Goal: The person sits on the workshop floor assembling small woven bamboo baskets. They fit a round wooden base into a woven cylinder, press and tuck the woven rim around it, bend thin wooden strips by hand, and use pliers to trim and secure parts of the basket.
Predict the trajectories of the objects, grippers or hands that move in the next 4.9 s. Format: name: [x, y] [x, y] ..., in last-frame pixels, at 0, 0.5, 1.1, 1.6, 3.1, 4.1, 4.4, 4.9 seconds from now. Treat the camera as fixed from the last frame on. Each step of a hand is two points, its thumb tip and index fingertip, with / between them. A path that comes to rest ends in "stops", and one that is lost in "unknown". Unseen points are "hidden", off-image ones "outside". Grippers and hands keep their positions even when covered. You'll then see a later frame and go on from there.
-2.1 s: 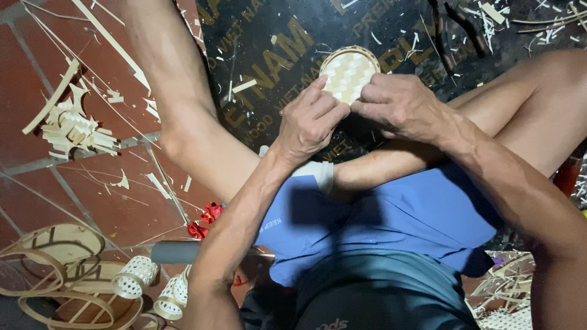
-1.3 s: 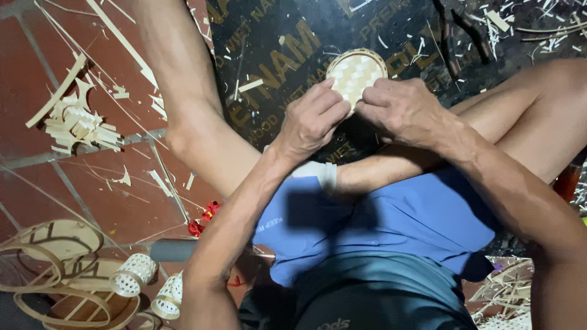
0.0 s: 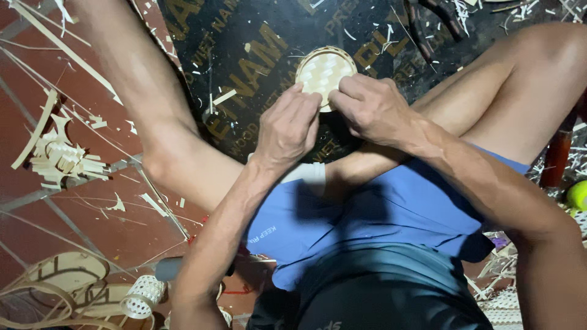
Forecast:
left hand: [316, 108]/[321, 96] [327, 110]/[328, 101] [321, 114]/[331, 100] [323, 114]/[328, 101] [325, 115]/[328, 104] [321, 121]/[329, 107] stops
right hand: [344, 110]/[339, 101] [337, 105]/[340, 97] [348, 103]/[348, 96] [342, 108]/[347, 101] [337, 109]/[349, 109] [341, 113]/[344, 107] [340, 111]/[341, 102] [346, 102]/[355, 91]

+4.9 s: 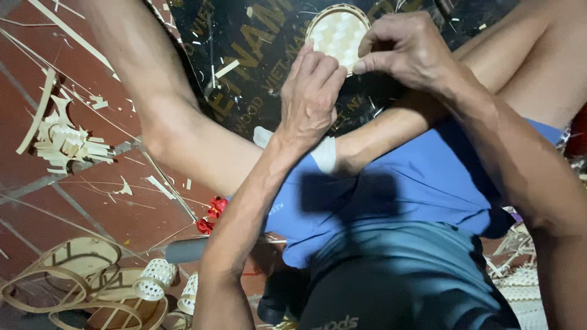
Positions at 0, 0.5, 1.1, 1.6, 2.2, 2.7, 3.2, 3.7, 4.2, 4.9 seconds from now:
small woven bamboo basket: [338, 38] [336, 34] [328, 32] [329, 38] [328, 35] [337, 38] [338, 52] [343, 66] [342, 66] [345, 70]
thin curved bamboo strip: [337, 9] [336, 7] [331, 4] [330, 8] [325, 1] [332, 2] [341, 84] [344, 94] [342, 94] [345, 98]
left hand: [334, 85]/[343, 68] [335, 85]/[343, 71] [333, 77]/[341, 63] [336, 82]/[339, 70] [333, 74]/[327, 66] [297, 62]/[284, 28] [310, 77]/[298, 60] [331, 40]/[328, 26] [334, 32]/[333, 23] [338, 40]/[328, 43]
right hand: [357, 66]/[367, 53] [354, 64]/[365, 48] [349, 66]/[351, 54] [350, 71]/[352, 63] [375, 52]/[371, 41] [372, 48]/[375, 36] [365, 15]/[359, 9] [350, 32]/[347, 25] [347, 35]/[345, 25] [363, 43]/[352, 27]

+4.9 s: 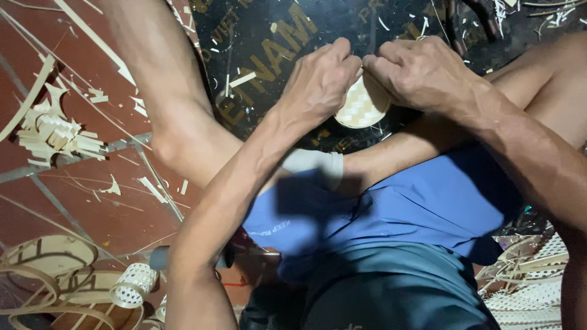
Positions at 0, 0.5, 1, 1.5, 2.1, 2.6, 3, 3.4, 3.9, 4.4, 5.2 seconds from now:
small woven bamboo basket: [361, 99] [364, 103] [366, 110] [367, 108] [365, 111] [367, 109] [368, 113] [367, 114] [375, 107] [366, 103] [366, 102]
thin curved bamboo strip: [360, 126] [362, 128] [363, 134] [363, 133] [362, 136] [363, 136] [364, 137] [365, 142] [374, 138] [367, 133] [367, 132]
dark metal pliers: [466, 15] [466, 15] [466, 15] [466, 15] [466, 15] [466, 15] [466, 15] [466, 15] [449, 31] [435, 44] [425, 40]
left hand: [358, 70]/[348, 72] [349, 77]/[348, 76] [356, 80]/[350, 82] [351, 81]/[349, 80] [356, 82]/[353, 82] [359, 80]/[357, 74] [354, 89]/[359, 75] [355, 87]/[355, 81] [360, 115]/[341, 79] [350, 81]/[352, 70] [350, 80]/[350, 72]
right hand: [380, 75]/[372, 60] [380, 79]/[375, 64] [374, 91]/[384, 77] [379, 80]/[386, 73] [363, 85]/[378, 79] [365, 82]/[371, 73] [371, 90]/[387, 88] [369, 84]/[370, 79] [437, 36]/[466, 4] [436, 60]/[454, 19] [424, 61]/[437, 23]

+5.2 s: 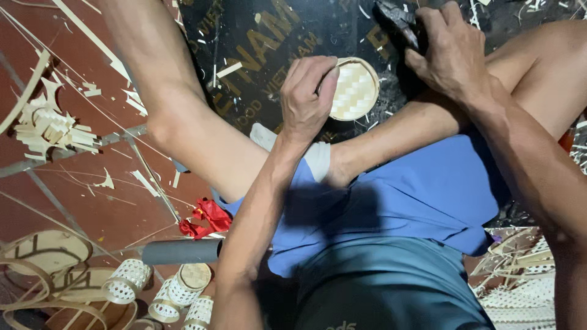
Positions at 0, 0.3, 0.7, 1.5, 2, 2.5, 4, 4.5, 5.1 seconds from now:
small woven bamboo basket: [350, 89] [350, 90] [351, 101] [347, 88] [350, 95] [328, 147] [347, 110] [351, 111] [352, 107]
thin curved bamboo strip: [352, 119] [349, 118] [347, 139] [344, 172] [309, 172] [319, 220] [352, 193] stops
dark metal pliers: [405, 26] [396, 34] stops
left hand: [334, 68]/[334, 60] [335, 69]/[335, 59] [335, 71]/[339, 57] [324, 107]/[331, 119] [277, 119]/[300, 123] [286, 174]/[310, 132] [333, 130]/[311, 106] [339, 133]/[321, 106] [342, 134]/[323, 105]
right hand: [409, 51]/[419, 11] [363, 63]/[363, 50] [350, 79]/[354, 66] [361, 66]/[356, 56] [379, 69]/[376, 69] [347, 116]/[337, 109] [378, 119]/[381, 102] [376, 118]/[378, 94] [362, 126]/[380, 90]

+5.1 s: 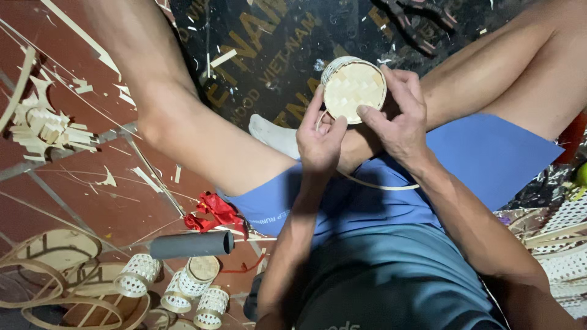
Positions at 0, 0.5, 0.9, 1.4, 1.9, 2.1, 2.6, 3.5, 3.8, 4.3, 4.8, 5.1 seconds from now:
thin curved bamboo strip: [360, 182] [366, 173] [347, 176] [394, 117] [351, 59] [364, 32] [348, 23] [320, 36] [326, 26] [300, 29] [303, 50] [334, 81]
red-handled pruning shears: hidden hidden outside outside outside outside outside outside [560, 154] [455, 160] outside outside
left hand: [344, 119]/[322, 89] [286, 113]/[300, 109] [253, 118]/[260, 112] [424, 166]/[438, 140] [370, 111]/[375, 94] [382, 87]/[391, 75] [372, 64]/[380, 52] [393, 84]/[394, 77] [395, 99]/[396, 94] [374, 107]/[373, 105] [310, 142]/[309, 138] [213, 162]/[233, 153]
right hand: [363, 110]/[381, 70] [444, 121]/[411, 121] [424, 175]/[406, 159] [451, 157]/[457, 147] [560, 104]/[573, 101] outside [536, 39]/[567, 25] [517, 104]/outside [481, 162]/[516, 103] [415, 163]/[417, 109] outside [432, 14]/outside

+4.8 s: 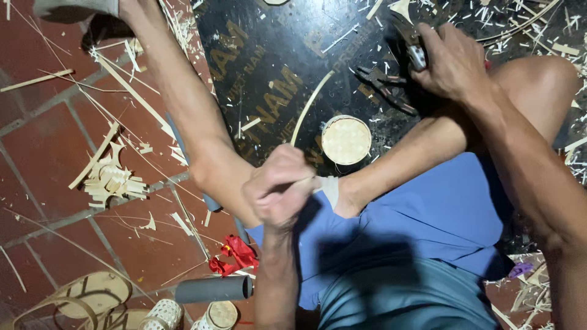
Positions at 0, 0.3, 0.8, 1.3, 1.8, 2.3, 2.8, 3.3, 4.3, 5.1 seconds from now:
thin curved bamboo strip: [302, 117] [328, 136] [348, 175] [343, 174] [351, 125] stops
red-handled pruning shears: [417, 53] [410, 77] stops
left hand: [310, 179]/[308, 175] [240, 193]/[254, 186] [255, 153]/[266, 152] [264, 171]/[273, 170] [338, 182]/[342, 170] [347, 166]/[349, 158] [346, 171]/[340, 166] [339, 171]/[340, 164] [343, 171]/[340, 166] [342, 166]/[342, 162]
right hand: [412, 75]/[418, 24] [400, 89]/[386, 74] [441, 118]/[432, 120] [456, 128]/[443, 118] [376, 178]/[367, 166] [379, 173]/[369, 162] [350, 169]/[344, 157] [372, 177]/[356, 166] [367, 178]/[354, 165] [355, 169]/[354, 164]

